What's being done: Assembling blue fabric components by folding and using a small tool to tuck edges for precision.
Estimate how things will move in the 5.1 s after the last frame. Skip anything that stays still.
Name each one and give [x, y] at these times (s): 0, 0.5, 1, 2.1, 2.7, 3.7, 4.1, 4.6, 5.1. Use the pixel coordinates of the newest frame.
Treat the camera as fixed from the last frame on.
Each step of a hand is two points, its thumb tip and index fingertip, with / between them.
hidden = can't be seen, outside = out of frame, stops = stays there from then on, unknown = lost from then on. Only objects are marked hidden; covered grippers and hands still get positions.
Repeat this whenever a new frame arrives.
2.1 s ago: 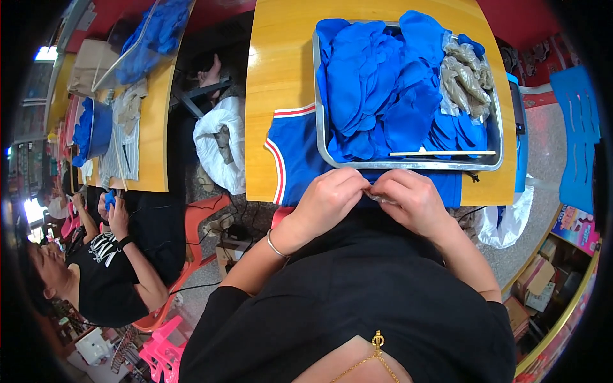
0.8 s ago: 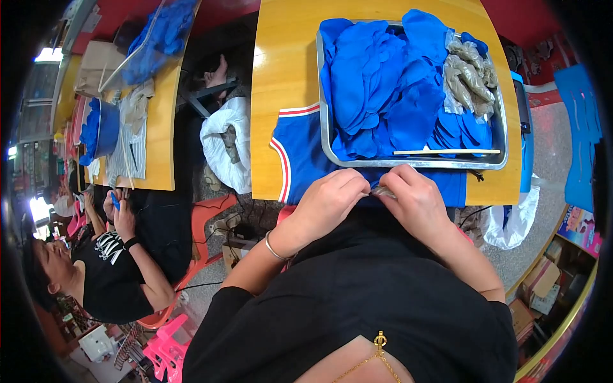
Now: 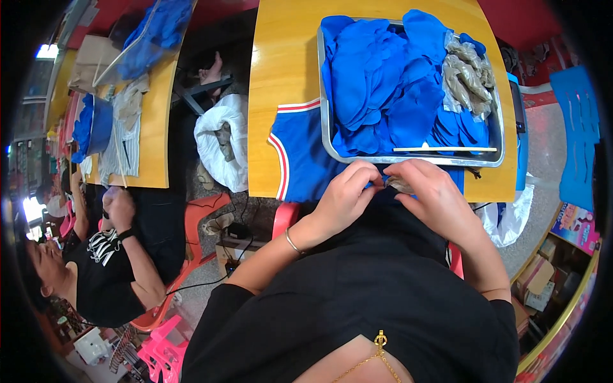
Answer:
small clear packet of brown filling: [398, 185] [393, 191] [392, 188] [387, 188] hidden [382, 191] [380, 193] [377, 195] hidden
small blue fabric pouch: [372, 184] [380, 179] hidden [372, 184] [382, 188] [379, 181] [378, 186] [378, 193] [377, 200]
left hand: [379, 185]/[378, 179] [376, 186]/[375, 180] [381, 185]/[380, 181] [377, 185]/[375, 179] [380, 189]/[380, 183] [371, 197]/[372, 187] [373, 198]/[367, 191] stops
right hand: [406, 193]/[402, 172] [403, 190]/[401, 181] [402, 184]/[401, 179] [399, 187]/[401, 184] [398, 189]/[398, 184] [397, 195]/[395, 186] [393, 195]/[395, 192] [389, 196]/[397, 191] [388, 193]/[395, 192]

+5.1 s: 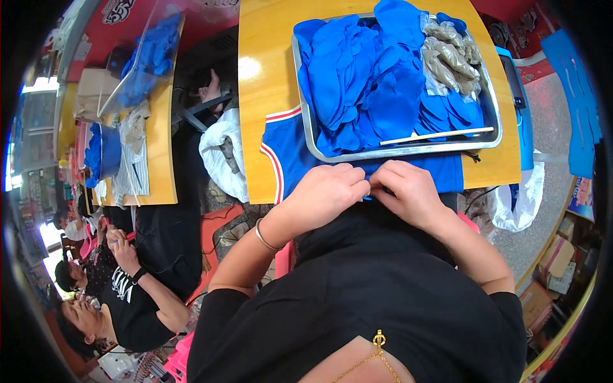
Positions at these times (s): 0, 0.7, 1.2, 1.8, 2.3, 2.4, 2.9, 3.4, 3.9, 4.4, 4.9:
small blue fabric pouch: [368, 196] [364, 181] [368, 193] [372, 185] [373, 182] [373, 182] [372, 180] [372, 186] [365, 187] [374, 188] [409, 149]
left hand: [360, 197]/[358, 191] [352, 195]/[353, 192] [349, 197]/[352, 192] [356, 191]/[363, 183] [361, 192]/[369, 180] [362, 192]/[368, 181] [365, 193]/[368, 182] [365, 201]/[362, 188] [353, 197]/[351, 187] [374, 196]/[370, 182] [402, 151]/[393, 125]
right hand: [379, 188]/[386, 186] [373, 186]/[381, 179] [380, 195]/[377, 175] [388, 185]/[390, 177] [389, 180]/[393, 176] [388, 180]/[391, 176] [388, 179]/[393, 177] [389, 186]/[394, 180] [388, 191]/[391, 185] [392, 196]/[390, 178] [421, 161]/[431, 145]

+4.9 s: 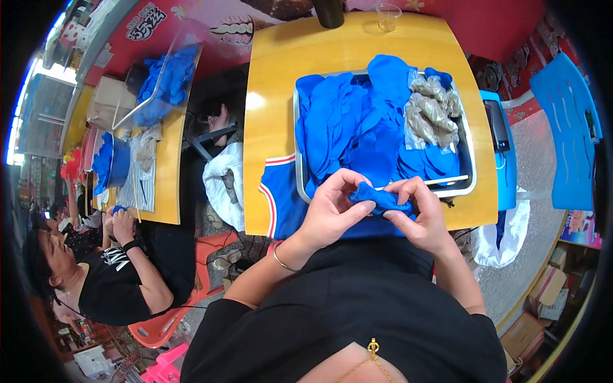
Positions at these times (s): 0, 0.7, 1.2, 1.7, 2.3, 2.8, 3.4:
small blue fabric pouch: [379, 199] [363, 166] [364, 147] [374, 154] [472, 185] [374, 134] [392, 141]
left hand: [373, 201]/[367, 179] [313, 132]/[380, 123] [360, 149]/[357, 127] [375, 169]/[356, 112] [306, 122]/[371, 120] [369, 142]/[358, 108] [373, 158]/[361, 96]
right hand: [390, 209]/[400, 196] [398, 197]/[401, 173] [375, 148]/[387, 131] [367, 165]/[370, 129] [430, 155]/[427, 129] [383, 138]/[397, 123] [404, 155]/[404, 122]

